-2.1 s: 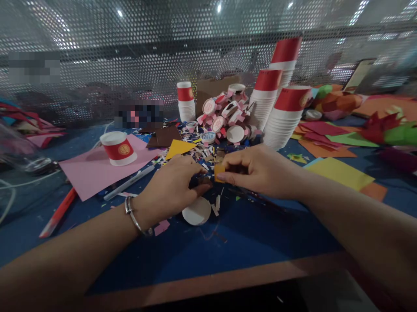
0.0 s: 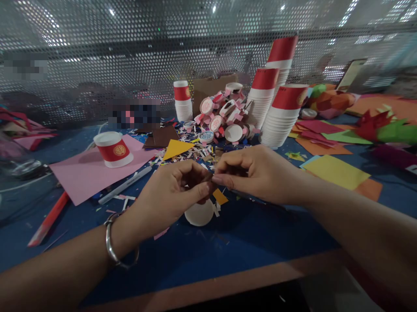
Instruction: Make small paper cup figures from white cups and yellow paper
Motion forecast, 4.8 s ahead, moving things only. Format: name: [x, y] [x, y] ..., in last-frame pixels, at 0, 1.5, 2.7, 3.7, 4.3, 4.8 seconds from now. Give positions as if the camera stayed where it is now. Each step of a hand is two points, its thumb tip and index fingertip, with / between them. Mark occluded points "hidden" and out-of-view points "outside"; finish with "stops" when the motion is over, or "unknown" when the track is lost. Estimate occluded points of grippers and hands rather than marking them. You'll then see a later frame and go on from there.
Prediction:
blue hot glue gun: hidden [260, 163] [262, 138] [264, 138] [271, 127] [259, 149]
small brown cardboard piece: [210, 179] [203, 184] [191, 174] [196, 172] [196, 165] [195, 163]
left hand: [218, 186]/[213, 186] [205, 176]/[200, 183] [196, 169]/[194, 169] [195, 172]/[195, 173] [199, 167]/[192, 154] [197, 166]/[187, 151]
right hand: [214, 180]/[220, 187] [245, 152]/[254, 157] [264, 146]/[274, 151] [269, 155]/[274, 165] [271, 144]/[264, 150] [247, 170]/[259, 176]

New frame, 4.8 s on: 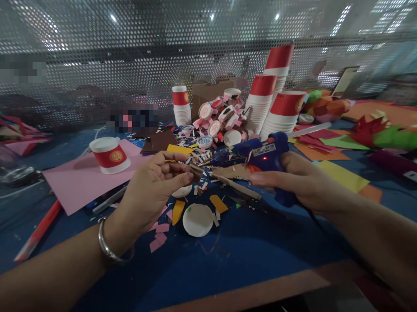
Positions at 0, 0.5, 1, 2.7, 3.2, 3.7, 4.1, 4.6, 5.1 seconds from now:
blue hot glue gun: [261, 158] [258, 161] [255, 165] hidden hidden [254, 166] [257, 156] [252, 155] [249, 157]
small brown cardboard piece: [195, 171] [194, 171] [195, 174] [203, 182] [203, 182] [201, 181] [193, 174] [197, 184] [189, 180]
left hand: [197, 173]/[186, 158] [197, 175]/[186, 159] [197, 176]/[187, 160] [206, 181]/[193, 164] [207, 182]/[191, 165] [204, 179]/[190, 164] [194, 174]/[184, 158] [197, 182]/[185, 163] [188, 176]/[180, 160]

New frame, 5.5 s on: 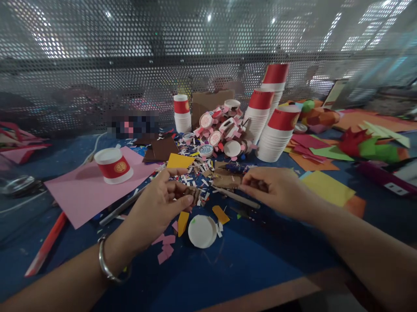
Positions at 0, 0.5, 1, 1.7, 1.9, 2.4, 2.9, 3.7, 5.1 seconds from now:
small brown cardboard piece: [196, 196] [196, 197] [197, 194] [201, 196] [201, 199] [203, 202] [201, 198] [201, 199] [201, 192]
small yellow paper cutout: [221, 215] [217, 212] [219, 210] [212, 190] [210, 191] [209, 193] [208, 188] [208, 188] [197, 184]
left hand: [197, 195]/[188, 174] [195, 194]/[189, 174] [197, 192]/[190, 173] [205, 204]/[199, 179] [208, 205]/[202, 181] [212, 209]/[204, 183] [210, 199]/[201, 182] [209, 198]/[201, 187] [204, 190]/[198, 188]
right hand: [241, 187]/[246, 191] [218, 225]/[211, 208] [221, 219]/[215, 208] [204, 197]/[215, 194] [201, 196]/[212, 195] [200, 196]/[212, 195] [200, 197]/[209, 198] [199, 197]/[209, 200] [209, 190]/[210, 192]

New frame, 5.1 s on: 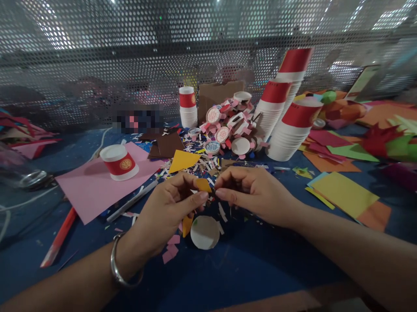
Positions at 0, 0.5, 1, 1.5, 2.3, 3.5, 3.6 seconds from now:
blue hot glue gun: [255, 166] [255, 166] [255, 166] [255, 166] [255, 166] [275, 166] [274, 166]
small brown cardboard piece: [207, 194] [211, 203] [215, 204] [210, 203] [203, 196] stops
small yellow paper cutout: [203, 185] [208, 212] [208, 220] [202, 221] [192, 213] hidden hidden
left hand: [210, 193]/[204, 190] [216, 210]/[214, 206] [212, 192]/[210, 190] [215, 206]/[211, 199] [207, 200]/[204, 197] [205, 198]/[201, 192] [206, 199]/[200, 194]
right hand: [215, 192]/[216, 193] [214, 199]/[215, 195] [214, 199]/[217, 189] [221, 188]/[225, 188] [268, 193]/[277, 193] [290, 196]/[287, 198] [285, 194]/[280, 198]

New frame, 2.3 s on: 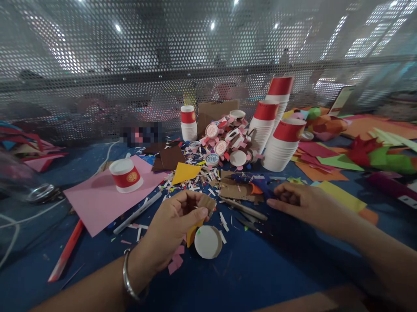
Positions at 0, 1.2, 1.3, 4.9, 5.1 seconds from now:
blue hot glue gun: [261, 184] [269, 178] [269, 178] hidden [268, 200]
right hand: [267, 202]/[275, 203] [284, 204]/[282, 206] [279, 202]/[275, 206] unknown

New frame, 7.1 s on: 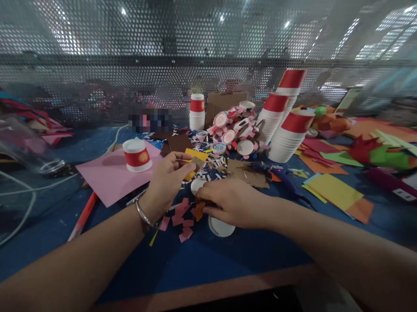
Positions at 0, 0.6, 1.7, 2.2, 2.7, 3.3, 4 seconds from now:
small brown cardboard piece: [196, 164] [197, 164] [199, 166] [198, 167] [210, 176] [212, 178] [213, 181]
small yellow paper cutout: [190, 175] [190, 176] [194, 177] [202, 169] [212, 160] [208, 165] [208, 167]
small yellow paper cutout: [198, 211] [199, 208] [201, 207] [207, 177] [220, 188] [224, 190] [227, 192]
left hand: [198, 164]/[191, 159] [199, 165]/[191, 157] [203, 166]/[194, 158] [209, 170]/[198, 161] [218, 181]/[208, 169] [223, 181]/[212, 168] [225, 185]/[211, 168]
right hand: [205, 207]/[201, 205] [206, 206]/[200, 204] [207, 207]/[204, 203] [208, 185]/[209, 187] [211, 165]/[217, 166] [207, 171]/[215, 171] [206, 173]/[216, 171]

